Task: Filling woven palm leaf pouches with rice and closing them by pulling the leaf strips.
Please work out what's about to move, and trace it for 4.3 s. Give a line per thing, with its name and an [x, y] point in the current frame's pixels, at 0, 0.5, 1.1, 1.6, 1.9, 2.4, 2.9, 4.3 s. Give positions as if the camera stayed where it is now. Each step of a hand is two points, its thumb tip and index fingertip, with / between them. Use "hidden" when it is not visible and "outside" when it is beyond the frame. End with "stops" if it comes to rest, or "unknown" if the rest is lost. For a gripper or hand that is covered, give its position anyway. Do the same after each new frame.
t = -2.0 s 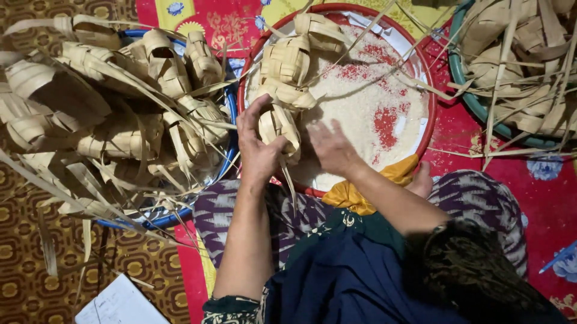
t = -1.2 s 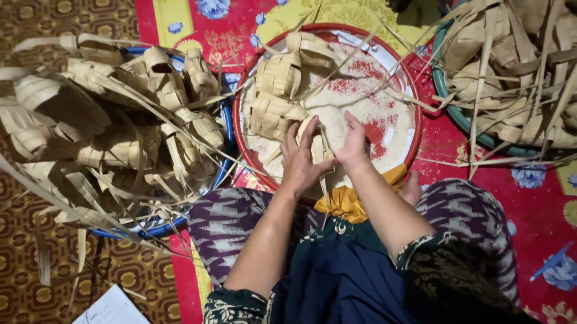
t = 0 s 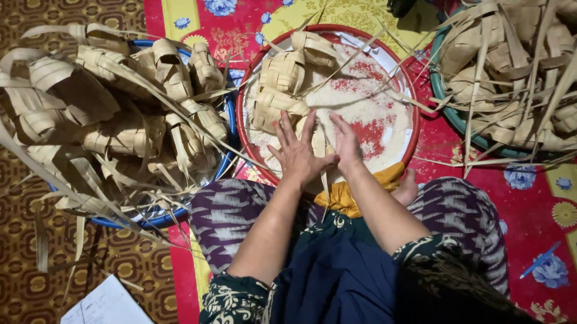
woven palm leaf pouch: [313, 140] [311, 144] [312, 139] [313, 136] [312, 137] [311, 144] [313, 156] [294, 145]
left hand: [339, 160]/[313, 112] [336, 160]/[309, 109] [337, 163]/[306, 111] [334, 160]/[306, 117] [336, 159]/[298, 117] [320, 150]/[306, 129] [319, 130]/[318, 124] [279, 116]/[287, 118]
right hand: [341, 117]/[331, 110] [355, 72]/[339, 79] [312, 136]/[317, 145] [311, 130]/[314, 142] [327, 131]/[327, 127] [318, 160]/[323, 142] [320, 153]/[326, 153] [307, 161]/[308, 135]

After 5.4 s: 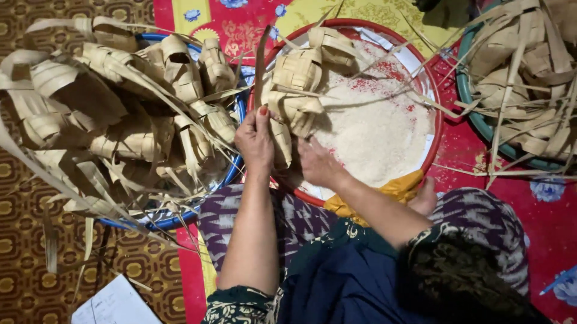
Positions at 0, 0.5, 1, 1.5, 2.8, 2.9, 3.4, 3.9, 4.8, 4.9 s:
woven palm leaf pouch: [278, 144] [287, 149] [297, 154] [284, 150] stops
woven palm leaf pouch: [489, 50] [489, 50] [489, 50] [489, 50] [342, 144] [338, 145] [335, 144] [339, 152] [349, 158] [348, 159]
left hand: [262, 105]/[273, 114] [266, 104]/[274, 114] [300, 109]/[264, 93] [374, 150]/[378, 130] [367, 153]/[329, 119] [358, 158]/[324, 121] [354, 167]/[330, 128] [351, 164]/[331, 128] [357, 164]/[344, 127] [354, 167]/[347, 130]
right hand: [297, 166]/[290, 160] [350, 131]/[350, 113] [377, 131]/[378, 117] [461, 104]/[460, 94] [339, 189]/[349, 153] [354, 185]/[354, 149] [344, 141]/[340, 137] [361, 152]/[356, 149] [343, 193]/[335, 195] [353, 190]/[339, 197]

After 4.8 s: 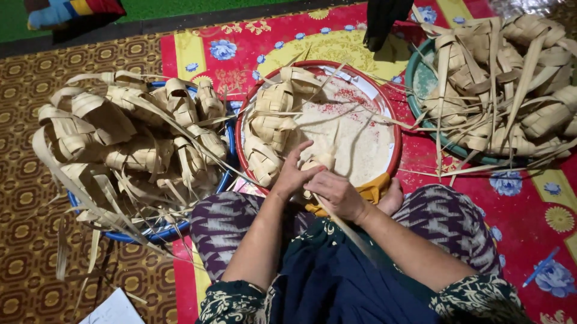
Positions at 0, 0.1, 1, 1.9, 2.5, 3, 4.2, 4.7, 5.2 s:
woven palm leaf pouch: [319, 165] [319, 166] [316, 164] [313, 161] [314, 158] [313, 155] stops
left hand: [325, 168]/[312, 139] [324, 172]/[315, 142] [331, 185]/[308, 135] [329, 173]/[315, 135] [327, 172]/[312, 136] [328, 170]/[313, 136] [326, 168]/[310, 134] stops
right hand: [311, 188]/[304, 190] [320, 185]/[308, 192] [314, 145]/[312, 141] [344, 128]/[337, 128] [387, 103]/[366, 106] [349, 128]/[339, 128] [349, 118]/[339, 126] [369, 90]/[342, 96] [334, 131]/[327, 134]

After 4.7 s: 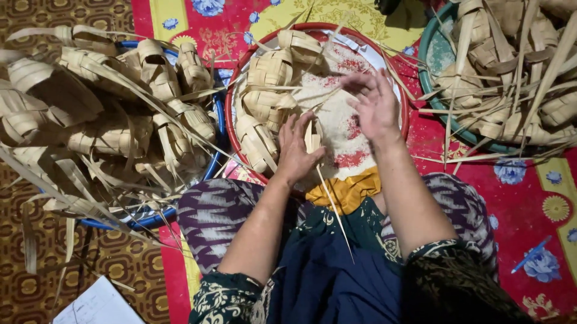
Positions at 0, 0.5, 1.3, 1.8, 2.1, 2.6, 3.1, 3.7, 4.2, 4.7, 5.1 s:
right hand: [385, 67]/[352, 72] [337, 111]/[328, 112] [368, 60]/[341, 72] [342, 118]/[329, 116] [360, 78]/[343, 82] [335, 96]/[334, 94] [305, 111]/[301, 104] [358, 63]/[346, 71] [316, 130]/[312, 117] [340, 113]/[339, 119] [321, 118]/[326, 131]

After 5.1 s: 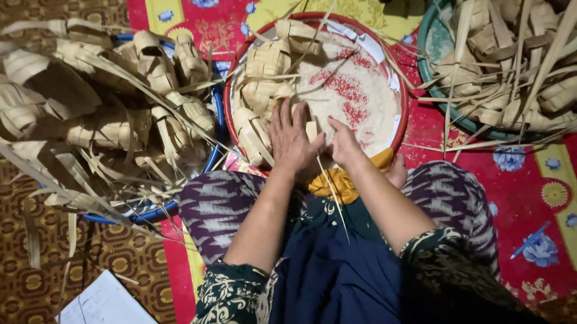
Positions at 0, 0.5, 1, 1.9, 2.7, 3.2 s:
right hand: [322, 108]/[327, 122] [347, 52]/[338, 60] [373, 74]/[373, 72] [356, 55]/[342, 59] [347, 90]/[350, 86] [318, 107]/[307, 100]

